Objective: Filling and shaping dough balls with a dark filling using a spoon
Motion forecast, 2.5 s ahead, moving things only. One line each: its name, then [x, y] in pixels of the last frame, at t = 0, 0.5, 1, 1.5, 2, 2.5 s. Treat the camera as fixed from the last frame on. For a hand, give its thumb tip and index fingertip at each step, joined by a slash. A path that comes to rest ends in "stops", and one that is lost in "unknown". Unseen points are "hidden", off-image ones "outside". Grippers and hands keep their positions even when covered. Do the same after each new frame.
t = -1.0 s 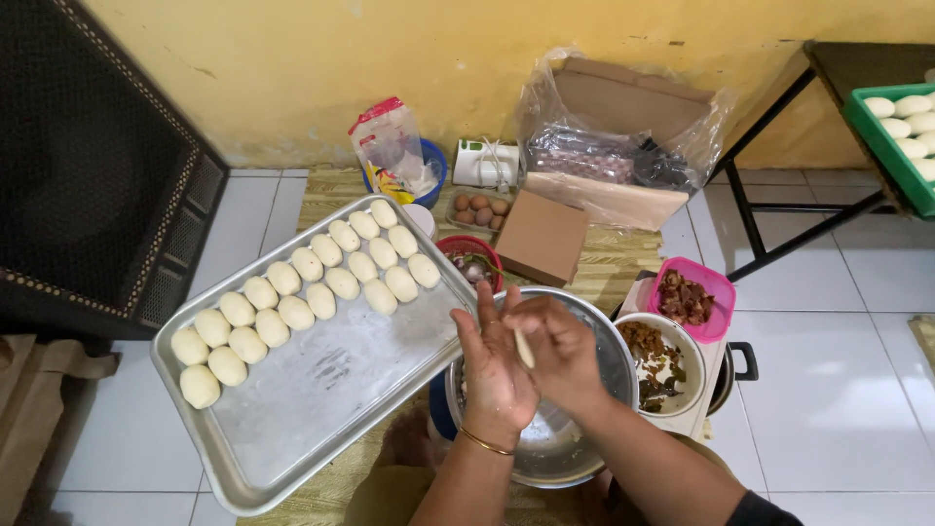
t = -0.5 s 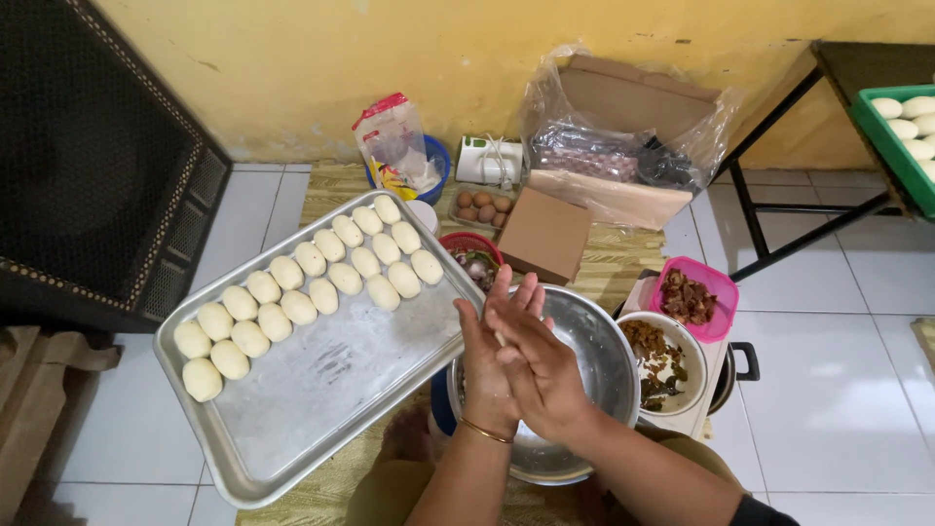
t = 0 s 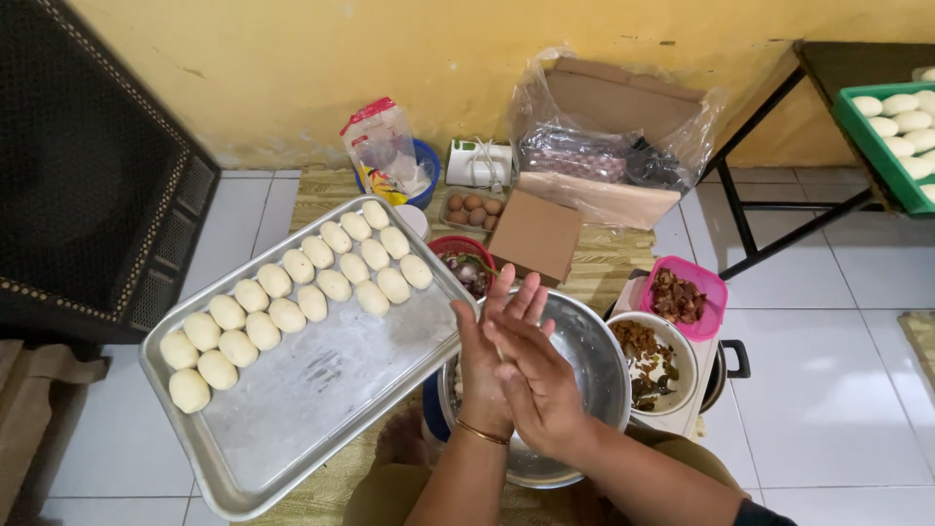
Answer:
pale oval dough ball: [501, 352] [518, 341] [516, 346] [532, 342] [544, 322] [558, 321]
left hand: [455, 303]/[509, 271] [469, 295]/[527, 278] [468, 298]/[516, 274] [446, 308]/[492, 274] [427, 303]/[464, 282] [449, 298]/[475, 281]
right hand: [506, 367]/[490, 326] [527, 333]/[521, 287] [537, 330]/[513, 298] [546, 309]/[518, 297] [567, 274]/[530, 273] [567, 276]/[543, 282]

